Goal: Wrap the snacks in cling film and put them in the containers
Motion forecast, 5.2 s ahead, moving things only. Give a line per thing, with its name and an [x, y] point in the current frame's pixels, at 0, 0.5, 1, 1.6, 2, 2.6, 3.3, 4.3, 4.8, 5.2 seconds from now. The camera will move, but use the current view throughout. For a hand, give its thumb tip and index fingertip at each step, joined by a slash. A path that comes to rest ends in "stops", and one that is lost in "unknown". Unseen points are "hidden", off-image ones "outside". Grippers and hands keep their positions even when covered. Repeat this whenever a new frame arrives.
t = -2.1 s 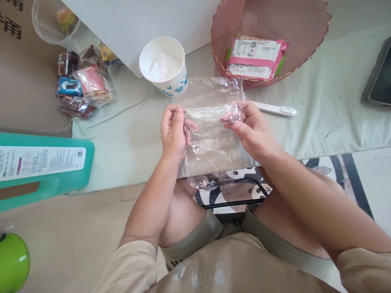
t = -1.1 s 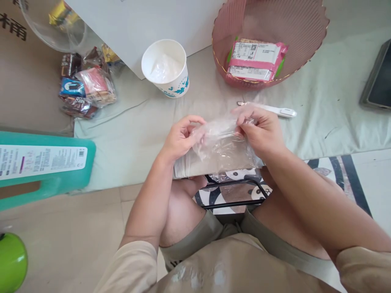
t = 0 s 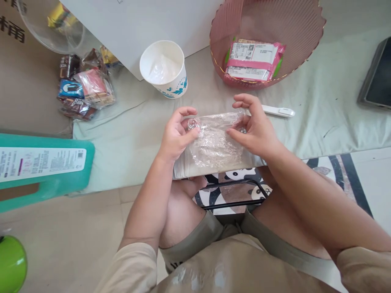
clear cling film sheet: [216, 140] [213, 139] [217, 124] [218, 136] [211, 130] [216, 136] [210, 130] [194, 119] [182, 100] [172, 84]
left hand: [199, 130]/[194, 114] [189, 117]/[182, 111] [205, 127]/[202, 125] [195, 123]/[191, 127] [197, 131]/[193, 121] [209, 135]/[211, 121] [208, 122]/[203, 131] [195, 119]/[188, 120] [165, 81]/[161, 70] unknown
right hand: [224, 131]/[232, 99] [221, 128]/[232, 128] [228, 118]/[235, 116] [234, 123]/[236, 125] [226, 137]/[228, 121] [217, 145]/[222, 150] [217, 134]/[222, 127] [222, 116]/[227, 110] [223, 109]/[225, 106] [221, 106]/[222, 106]

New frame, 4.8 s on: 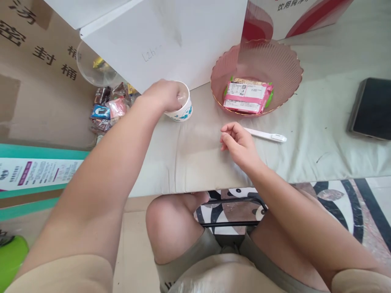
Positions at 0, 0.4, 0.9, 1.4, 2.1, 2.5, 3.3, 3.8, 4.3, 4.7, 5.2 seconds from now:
clear cling film sheet: [187, 126] [180, 114] [173, 100] stops
clear cling film sheet: [118, 109] [118, 109] [120, 109] [130, 130] [226, 140] [208, 135] [213, 136] [206, 135] [206, 136] [214, 142] [213, 147]
orange pastry snack packets: [117, 108] [117, 108] [119, 109] [129, 130] [227, 141] [209, 135] [212, 138] [207, 136] [206, 137] [217, 143] [217, 148]
white utility knife: [264, 134] [264, 134] [264, 134] [264, 134] [264, 134] [255, 132] [232, 143] [243, 142] [261, 134] [265, 134] [265, 134]
right hand: [220, 136]/[223, 133] [219, 133]/[220, 133] [197, 146]/[198, 144] [201, 145]/[202, 144] [241, 139]/[243, 127] [255, 136]/[254, 131] [232, 145]/[230, 143] [245, 145]/[242, 143] [260, 137]/[259, 134] [232, 151]/[230, 149] [256, 147]/[246, 143]

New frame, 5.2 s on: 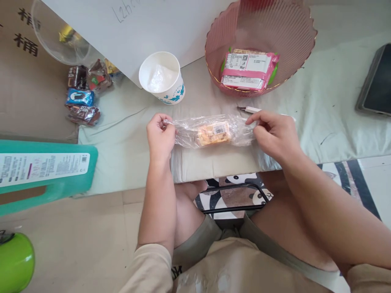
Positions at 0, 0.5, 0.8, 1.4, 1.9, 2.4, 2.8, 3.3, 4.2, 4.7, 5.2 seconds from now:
clear cling film sheet: [209, 132] [203, 133] [203, 138] [206, 142] [201, 132] [203, 143] [197, 152] [210, 158] [214, 148] [213, 147] [211, 144]
orange pastry snack packets: [213, 133] [212, 134] [209, 134] [211, 139] [211, 139] [211, 139] [208, 143] [207, 142] [258, 28] stops
left hand: [172, 126]/[169, 122] [171, 114]/[171, 123] [165, 115]/[167, 122] [178, 126]/[177, 120] [158, 123]/[161, 123] [143, 115]/[142, 117] [196, 122]/[203, 119] [185, 118]/[199, 115] [189, 118]/[203, 120] [174, 121]/[189, 128] [168, 125]/[166, 116]
right hand: [256, 130]/[246, 126] [236, 136]/[235, 134] [242, 160]/[240, 166] [243, 147]/[236, 144] [225, 146]/[223, 131] [210, 195]/[199, 197] [215, 151]/[200, 140] [214, 139]/[205, 136] [270, 45]/[271, 22] [245, 141]/[229, 138] [250, 129]/[246, 119]

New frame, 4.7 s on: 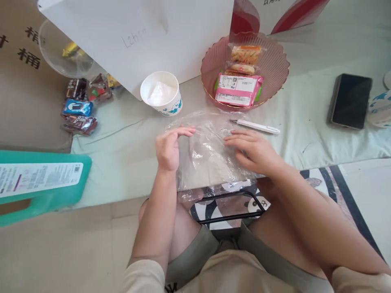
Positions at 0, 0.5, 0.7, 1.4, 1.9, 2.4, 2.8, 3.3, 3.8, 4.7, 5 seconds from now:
left hand: [174, 132]/[188, 139] [166, 135]/[164, 128] [160, 134]/[159, 130] [154, 128]/[148, 129] [151, 127]/[142, 129] [154, 129]/[147, 127] [158, 125]/[157, 128] [143, 118]/[143, 124] [150, 117]/[154, 121] [173, 131]/[163, 136] [167, 134]/[155, 141]
right hand: [238, 151]/[224, 148] [242, 140]/[238, 130] [246, 140]/[242, 125] [250, 130]/[246, 127] [246, 142]/[239, 123] [238, 137]/[238, 132] [260, 115]/[259, 118] [248, 131]/[243, 127] [242, 131]/[239, 131] [244, 141]/[243, 138] [250, 142]/[247, 152]

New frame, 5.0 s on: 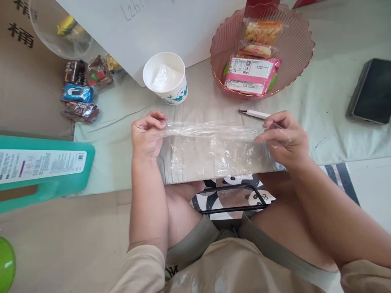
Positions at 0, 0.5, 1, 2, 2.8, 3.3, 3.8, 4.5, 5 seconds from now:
clear cling film sheet: [213, 146] [209, 144] [210, 146] [202, 148] [213, 148] [207, 144] [206, 145] [221, 166] [217, 139]
left hand: [171, 123]/[159, 130] [176, 127]/[160, 110] [175, 121]/[169, 118] [173, 116]/[162, 116] [191, 131]/[183, 125] [170, 125]/[163, 134] [176, 137]/[171, 129] [187, 150]/[185, 127] [165, 117]/[175, 106]
right hand: [260, 133]/[256, 144] [251, 140]/[247, 129] [255, 138]/[252, 136] [235, 160]/[231, 168] [219, 179]/[226, 179] [219, 176]/[228, 176] [222, 179]/[231, 178] [228, 146]/[226, 128] [217, 140]/[226, 140]

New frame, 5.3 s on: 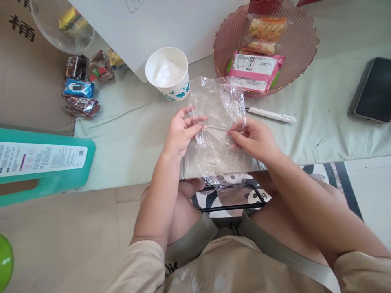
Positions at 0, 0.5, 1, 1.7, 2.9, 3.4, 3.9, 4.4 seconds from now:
clear cling film sheet: [218, 134] [225, 130] [226, 144] [222, 141] [229, 138] [219, 132] [226, 133] [223, 135]
left hand: [207, 125]/[197, 109] [214, 130]/[210, 124] [214, 126]/[211, 126] [205, 127]/[206, 118] [201, 121]/[199, 128] [205, 132]/[202, 121] [223, 135]/[228, 125] [225, 132]/[225, 127]
right hand: [225, 134]/[230, 134] [233, 127]/[234, 129] [238, 128]/[237, 124] [234, 132]/[240, 113] [247, 125]/[246, 128] [235, 143]/[236, 122] [228, 143]/[231, 147] [227, 138]/[233, 124]

